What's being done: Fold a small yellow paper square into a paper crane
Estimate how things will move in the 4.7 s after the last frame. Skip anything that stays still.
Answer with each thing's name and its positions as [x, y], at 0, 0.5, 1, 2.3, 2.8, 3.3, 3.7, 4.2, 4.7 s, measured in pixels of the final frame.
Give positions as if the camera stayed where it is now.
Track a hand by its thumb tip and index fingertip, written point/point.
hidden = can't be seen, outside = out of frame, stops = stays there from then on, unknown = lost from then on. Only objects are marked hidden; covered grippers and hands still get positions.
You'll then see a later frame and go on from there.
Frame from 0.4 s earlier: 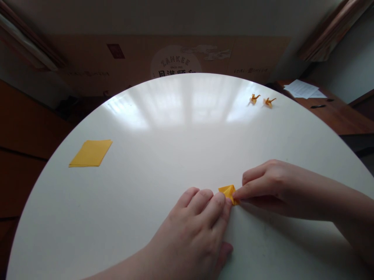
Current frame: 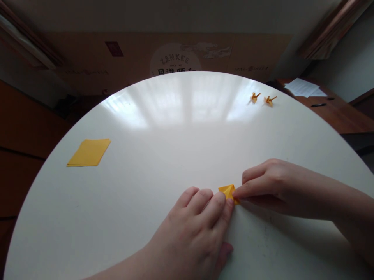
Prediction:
left hand: [232, 243]/[235, 202] [232, 240]/[234, 201] [231, 241]/[235, 202] [231, 241]/[236, 201] [231, 240]/[234, 200] [231, 240]/[234, 200] [230, 238]/[234, 202] [231, 239]/[235, 201] [229, 241]/[234, 210]
right hand: [246, 199]/[235, 205] [245, 197]/[238, 204] [245, 194]/[234, 197] [235, 187]/[232, 191] [234, 187]/[233, 192] [235, 190]/[215, 163] [234, 180]/[215, 156] [233, 187]/[216, 154] [235, 180]/[219, 170]

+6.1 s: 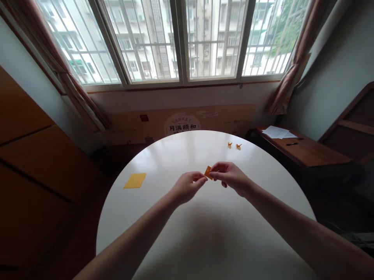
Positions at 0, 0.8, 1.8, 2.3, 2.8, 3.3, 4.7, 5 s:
partly folded yellow origami paper: [208, 172] [206, 184] [206, 189] [205, 188] [205, 187] [205, 187] [207, 181] [209, 181]
left hand: [206, 181]/[208, 184] [206, 182]/[205, 188] [207, 188]/[205, 189] [207, 186]/[204, 188] [206, 185]/[204, 187] [206, 186]/[204, 187] [204, 190]/[203, 191] [207, 182]/[205, 182]
right hand: [208, 175]/[210, 175] [206, 183]/[207, 184] [208, 189]/[208, 191] [208, 189]/[207, 191] [207, 188]/[206, 189] [205, 186]/[206, 190] [209, 177]/[210, 182] [209, 176]/[211, 181]

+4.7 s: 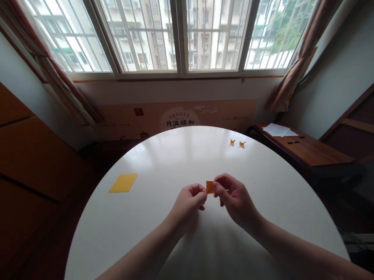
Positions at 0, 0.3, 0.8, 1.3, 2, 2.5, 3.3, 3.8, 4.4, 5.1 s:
left hand: [207, 198]/[205, 199] [210, 189]/[208, 188] [207, 188]/[202, 191] [211, 190]/[206, 196] [210, 190]/[204, 197] [213, 189]/[209, 196] [209, 192]/[210, 195] [211, 192]/[212, 197] [211, 192]/[212, 196] [210, 189]/[210, 193]
right hand: [213, 182]/[214, 188] [213, 182]/[215, 187] [208, 190]/[207, 190] [211, 186]/[214, 193] [211, 188]/[210, 193] [212, 187]/[213, 194] [209, 192]/[210, 197] [210, 191]/[212, 196] [210, 188]/[213, 194] [210, 188]/[212, 195]

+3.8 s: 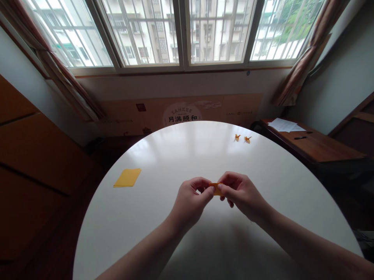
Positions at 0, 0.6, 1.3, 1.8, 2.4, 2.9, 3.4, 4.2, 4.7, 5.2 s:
partly folded yellow origami paper: [216, 189] [215, 188] [214, 185] [212, 183] [212, 184] [209, 182] [213, 187] [214, 186] [217, 190] [216, 190]
left hand: [216, 187]/[217, 192] [217, 187]/[218, 191] [215, 184]/[216, 188] [213, 181]/[213, 185] [213, 182]/[213, 186] [211, 180]/[209, 186] [214, 182]/[213, 185] [214, 180]/[213, 186] [219, 186]/[215, 191] [218, 187]/[214, 190]
right hand: [215, 186]/[218, 191] [216, 183]/[218, 189] [215, 183]/[217, 190] [215, 184]/[215, 188] [215, 191]/[214, 191] [212, 184]/[209, 187] [211, 184]/[211, 190] [214, 186]/[212, 191] [214, 188]/[216, 196] [214, 186]/[213, 196]

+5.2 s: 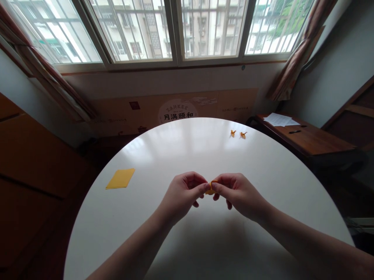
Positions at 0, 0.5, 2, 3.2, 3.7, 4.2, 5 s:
partly folded yellow origami paper: [211, 188] [210, 192] [208, 188] [209, 197] [208, 195] stops
left hand: [212, 186]/[209, 188] [213, 186]/[209, 190] [210, 180]/[209, 187] [209, 192]/[206, 196] [212, 189]/[204, 192] stops
right hand: [209, 184]/[209, 194] [208, 184]/[207, 192] [210, 181]/[207, 189] [207, 193]/[209, 194] [209, 192]/[210, 191] [211, 195]/[209, 190] [212, 192]/[211, 189]

